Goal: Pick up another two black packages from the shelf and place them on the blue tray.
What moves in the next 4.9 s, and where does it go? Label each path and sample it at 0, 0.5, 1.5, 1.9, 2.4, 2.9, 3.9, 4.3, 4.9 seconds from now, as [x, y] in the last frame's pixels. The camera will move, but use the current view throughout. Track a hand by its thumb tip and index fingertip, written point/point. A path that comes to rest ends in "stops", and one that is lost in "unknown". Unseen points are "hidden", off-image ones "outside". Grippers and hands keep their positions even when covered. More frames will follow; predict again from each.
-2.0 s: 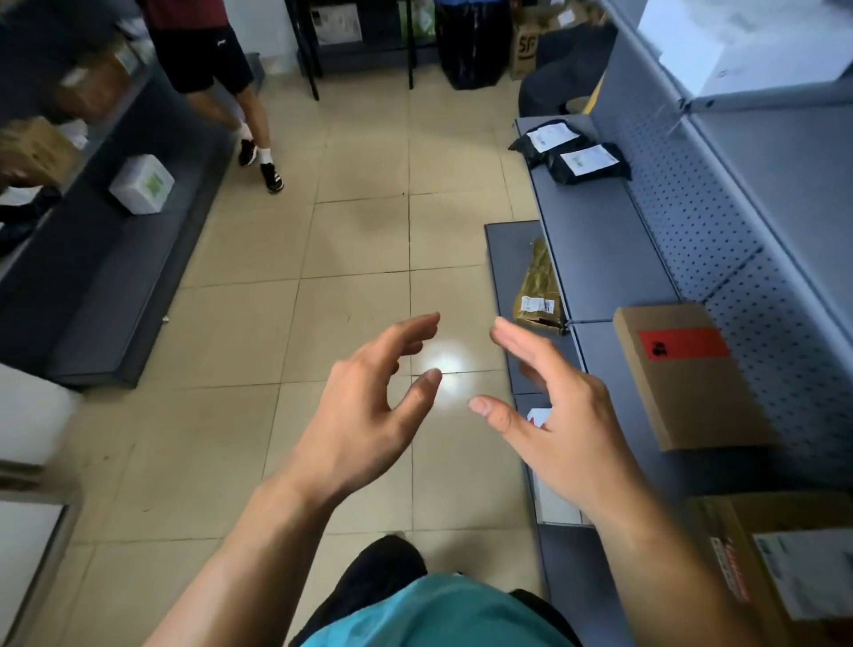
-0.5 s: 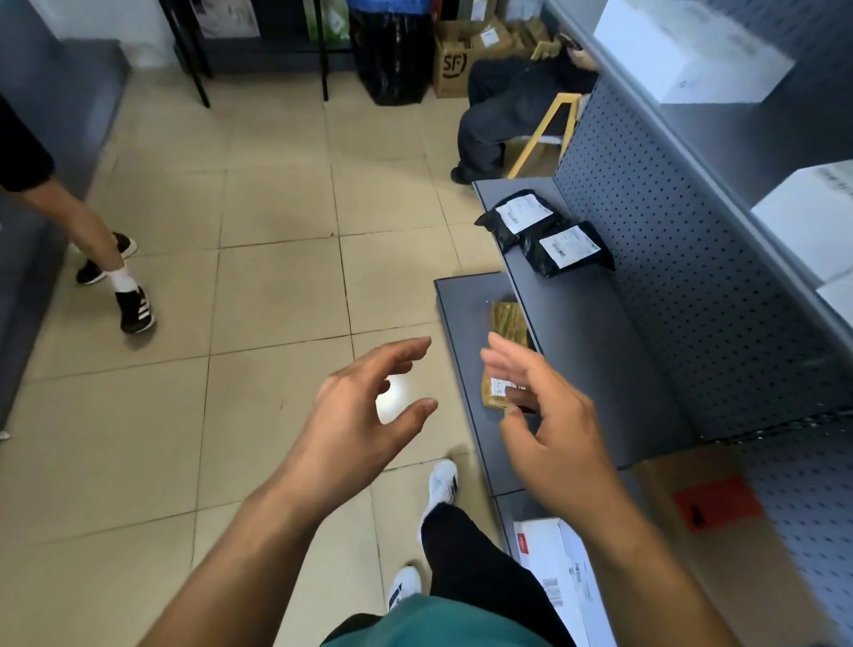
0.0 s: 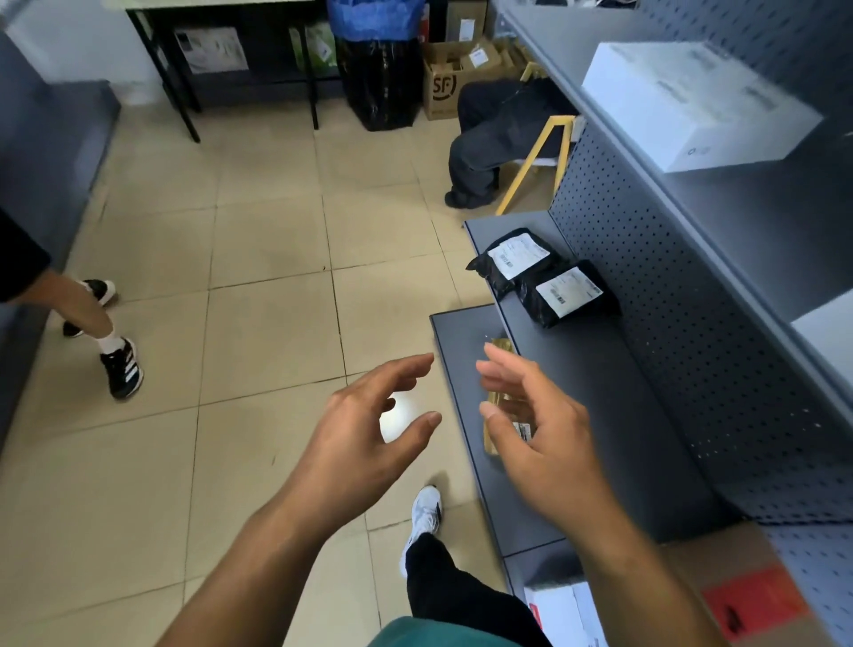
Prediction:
black package with white label: [516, 259] [516, 259] [516, 259] [516, 259] [516, 259] [516, 259] [517, 259] [520, 262] [514, 240]
left hand: [433, 412]/[431, 357] [467, 249]/[469, 211] [505, 157]/[528, 138] [501, 158]/[529, 139] [502, 182]/[531, 167] [498, 220]/[520, 206] [495, 285]/[522, 259] [497, 274]/[519, 262] [487, 250]/[512, 236]
right hand: [487, 403]/[487, 349] [487, 262]/[498, 213] [499, 178]/[539, 149] [494, 167]/[542, 143] [510, 200]/[561, 185] [533, 254]/[573, 248] [518, 292]/[572, 283] [532, 298]/[558, 284] [537, 290]/[548, 275]

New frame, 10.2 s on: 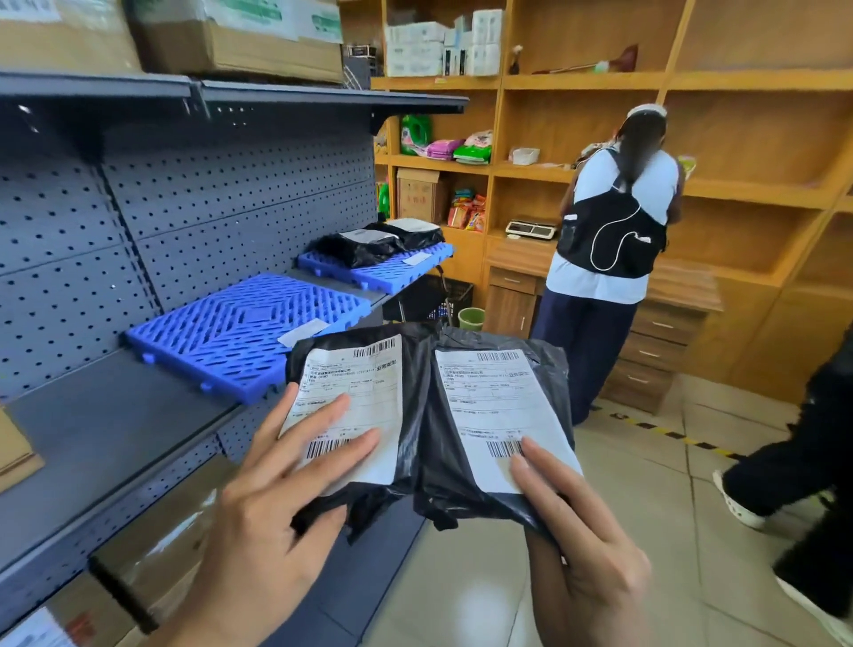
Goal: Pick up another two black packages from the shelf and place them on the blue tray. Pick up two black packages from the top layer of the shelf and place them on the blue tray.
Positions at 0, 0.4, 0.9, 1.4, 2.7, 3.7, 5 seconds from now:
black package with white label: [352, 415] [447, 342] [419, 286] [400, 212] [373, 209] [392, 192] hidden
black package with white label: [497, 422] [563, 343] [514, 283] [469, 213] [420, 207] [432, 192] hidden
left hand: [332, 503]/[368, 436] [421, 415]/[453, 356] [398, 352]/[411, 293] [388, 254]/[396, 214] [358, 239]/[372, 216] [351, 231]/[327, 209] unknown
right hand: [528, 500]/[517, 471] [583, 410]/[575, 384] [529, 341]/[525, 312] [489, 252]/[485, 234] [420, 238]/[414, 225] [401, 234]/[388, 209] outside

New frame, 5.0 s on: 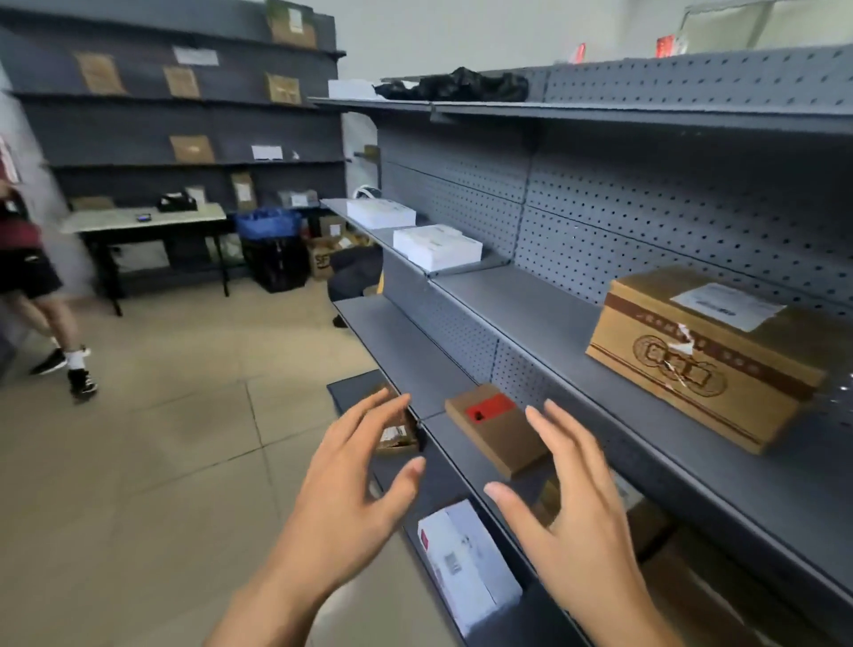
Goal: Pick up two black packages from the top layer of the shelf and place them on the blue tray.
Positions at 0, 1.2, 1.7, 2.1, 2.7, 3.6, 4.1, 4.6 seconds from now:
left hand: [419, 463]/[414, 395] [288, 295]/[282, 265] [281, 263]/[272, 232] [257, 253]/[252, 224] [220, 194]/[223, 165] [293, 129]/[295, 96] [339, 99]/[342, 68] [388, 83]/[402, 54]
right hand: [488, 486]/[524, 409] [316, 310]/[329, 261] [294, 277]/[306, 239] [271, 272]/[283, 230] [227, 212]/[241, 176] [298, 139]/[314, 107] [340, 105]/[347, 66] [387, 81]/[422, 38]

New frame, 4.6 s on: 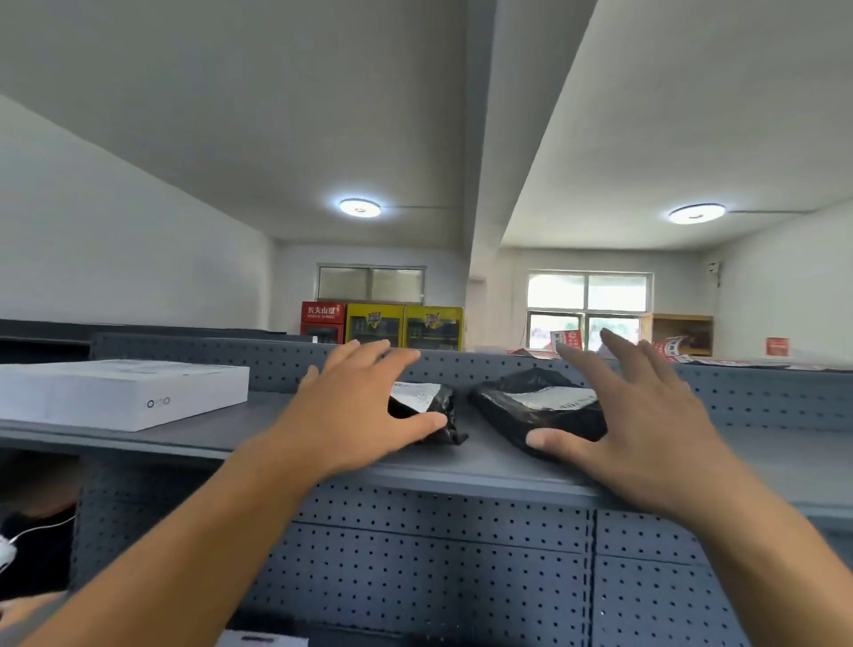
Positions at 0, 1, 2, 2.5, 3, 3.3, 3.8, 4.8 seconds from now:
crumpled black package with white label: [417, 408] [401, 391] hidden hidden hidden hidden hidden hidden
wide black package with white label: [544, 408] [574, 415] hidden hidden hidden hidden hidden hidden
left hand: [445, 416]/[420, 343] [374, 379]/[394, 346] unknown
right hand: [527, 431]/[556, 335] [670, 425]/[626, 441] unknown

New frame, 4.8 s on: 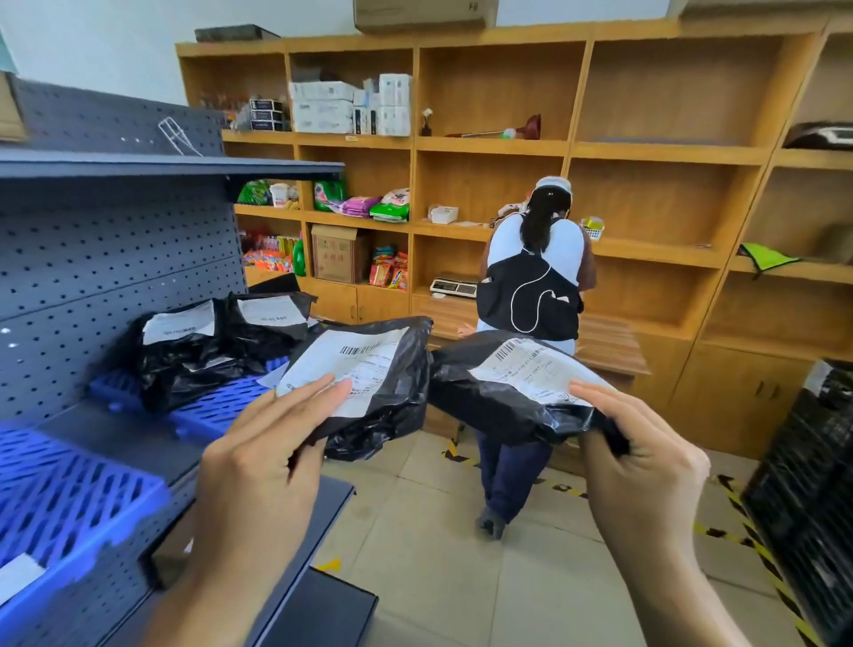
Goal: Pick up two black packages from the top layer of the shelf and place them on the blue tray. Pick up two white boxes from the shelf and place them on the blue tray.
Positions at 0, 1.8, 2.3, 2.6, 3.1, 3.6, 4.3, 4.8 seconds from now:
crumpled black package with white label: [353, 380] [288, 250] [251, 252] [257, 268] [235, 287] [276, 264] hidden hidden
wide black package with white label: [525, 387] hidden [207, 313] [158, 348] [130, 377] [125, 355] [125, 355] hidden
left hand: [306, 433]/[341, 386] [281, 273]/[276, 256] [248, 277]/[244, 262] [260, 301]/[254, 275] [249, 328]/[240, 298] [301, 290]/[259, 272] [287, 438]/[195, 427] unknown

